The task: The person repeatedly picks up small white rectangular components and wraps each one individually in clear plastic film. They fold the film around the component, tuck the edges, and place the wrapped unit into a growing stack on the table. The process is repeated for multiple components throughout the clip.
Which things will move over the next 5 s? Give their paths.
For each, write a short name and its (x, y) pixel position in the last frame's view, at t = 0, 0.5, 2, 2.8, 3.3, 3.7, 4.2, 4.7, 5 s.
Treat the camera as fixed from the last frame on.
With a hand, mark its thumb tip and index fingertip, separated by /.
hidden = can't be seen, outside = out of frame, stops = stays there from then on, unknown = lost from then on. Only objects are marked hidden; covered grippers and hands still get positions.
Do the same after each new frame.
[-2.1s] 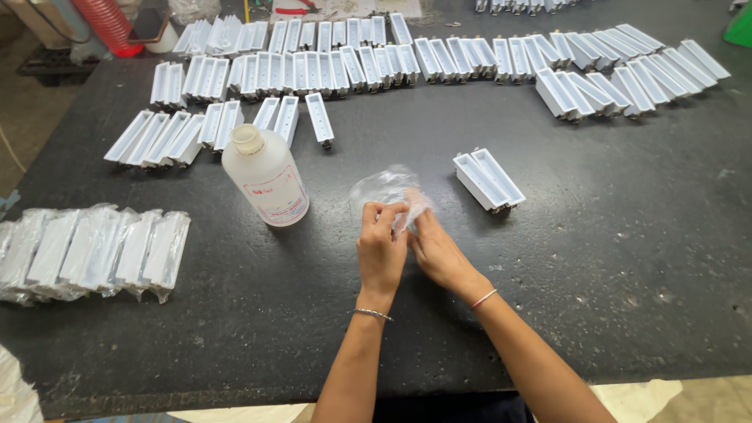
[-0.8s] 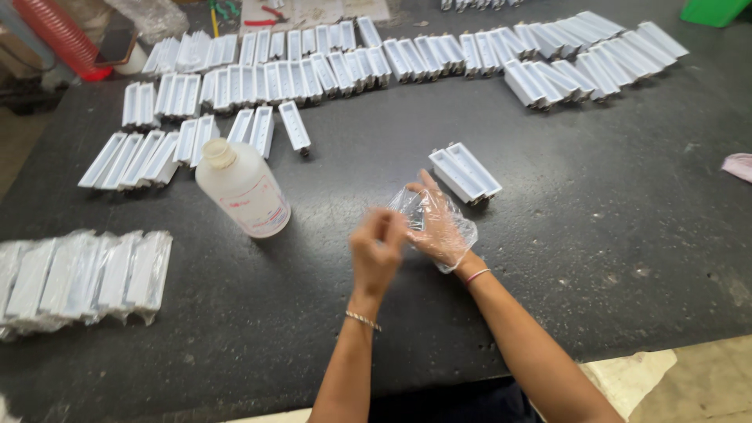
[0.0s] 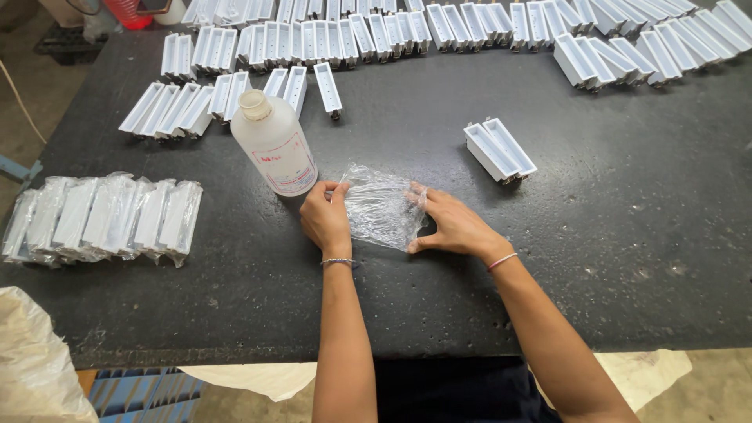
clear plastic film: (382, 208) (383, 207) (387, 204) (380, 205) (374, 204) (372, 207) (366, 191) stops
white rectangular component: (490, 154) (490, 154) (490, 154) (490, 154) (490, 154) (490, 154) (490, 154) (462, 161) (440, 206)
left hand: (345, 185)/(336, 189) (405, 194)/(390, 176) (406, 198)/(394, 175) (405, 197)/(392, 175) (404, 194)/(391, 175) (402, 195)/(391, 176) (435, 203)/(400, 171) (393, 173)/(392, 163) (400, 174)/(402, 162)
right hand: (409, 254)/(407, 190) (429, 241)/(423, 218) (435, 207)/(440, 211) (430, 182)/(426, 177) (426, 221)/(424, 219) (404, 249)/(410, 246) (489, 169)/(500, 157) (477, 167)/(476, 169) (455, 198)/(452, 206)

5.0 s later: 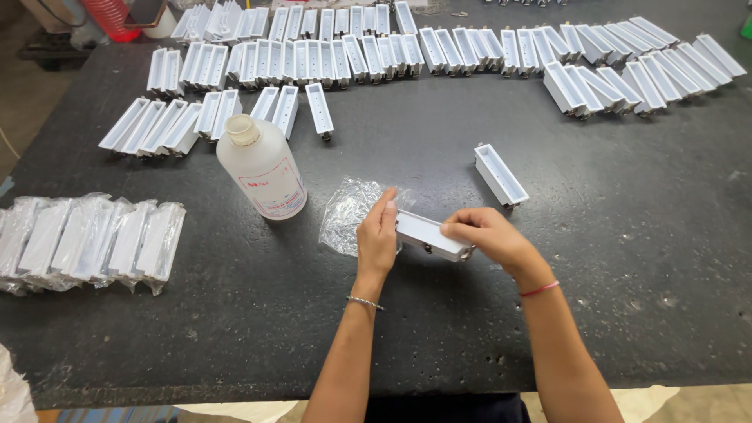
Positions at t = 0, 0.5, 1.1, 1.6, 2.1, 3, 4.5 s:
clear plastic film: (358, 217) (378, 214) (371, 209) (382, 211) (406, 213) (375, 228) (407, 201)
white rectangular component: (431, 236) (404, 207) (381, 207) (384, 210) (397, 203) (364, 244) hidden
left hand: (391, 203)/(393, 190) (430, 218)/(428, 199) (431, 216)/(431, 195) (431, 219)/(431, 198) (379, 214)/(383, 183) (419, 221)/(414, 221) unknown
right hand: (446, 229)/(443, 237) (429, 220)/(424, 223) (421, 235)/(422, 230) (418, 239)/(424, 238) (434, 226)/(433, 228) (452, 218)/(448, 210) (407, 221)/(405, 206)

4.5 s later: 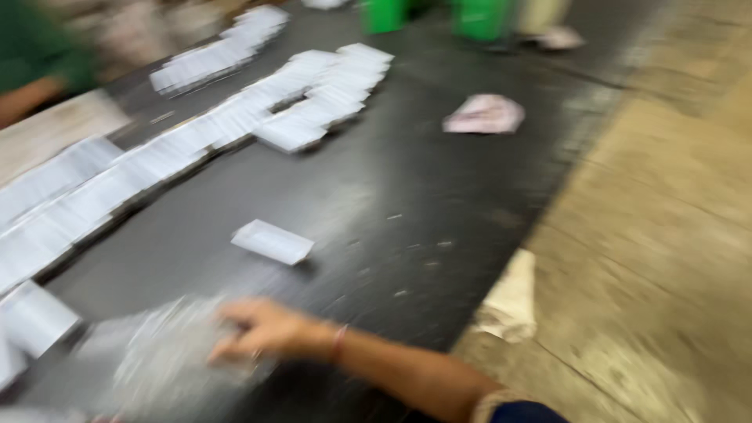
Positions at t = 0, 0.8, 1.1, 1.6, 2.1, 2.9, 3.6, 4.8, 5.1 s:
clear plastic film: (176, 358) (194, 359) (204, 345) (207, 354) (209, 360) (244, 354) (241, 355) (252, 348) (251, 351)
white rectangular component: hidden (223, 354) (227, 346) (229, 360) (224, 378) (249, 378) (242, 383) (251, 388) (244, 389)
right hand: (211, 361)/(208, 340) (227, 349)/(209, 339) (231, 342)/(214, 332) (229, 354)/(210, 343) (235, 352)/(229, 353) (253, 307)/(240, 309) (249, 327)/(231, 319) (252, 317)/(246, 316) (251, 311)/(247, 319)

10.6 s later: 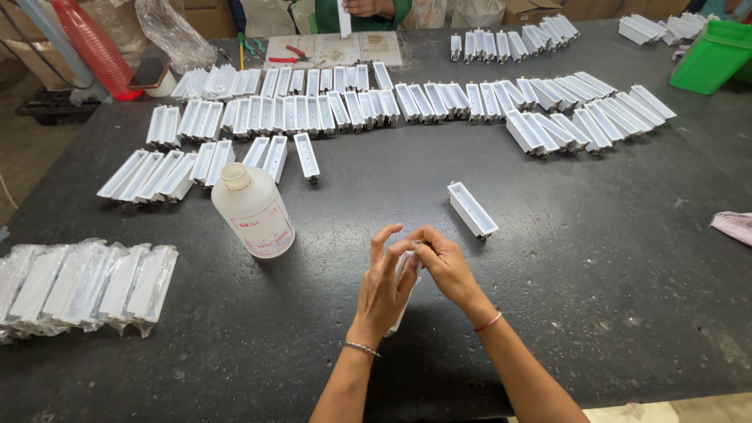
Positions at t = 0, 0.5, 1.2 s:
left hand: (416, 260)/(412, 241) (409, 258)/(407, 245) (401, 249)/(383, 236)

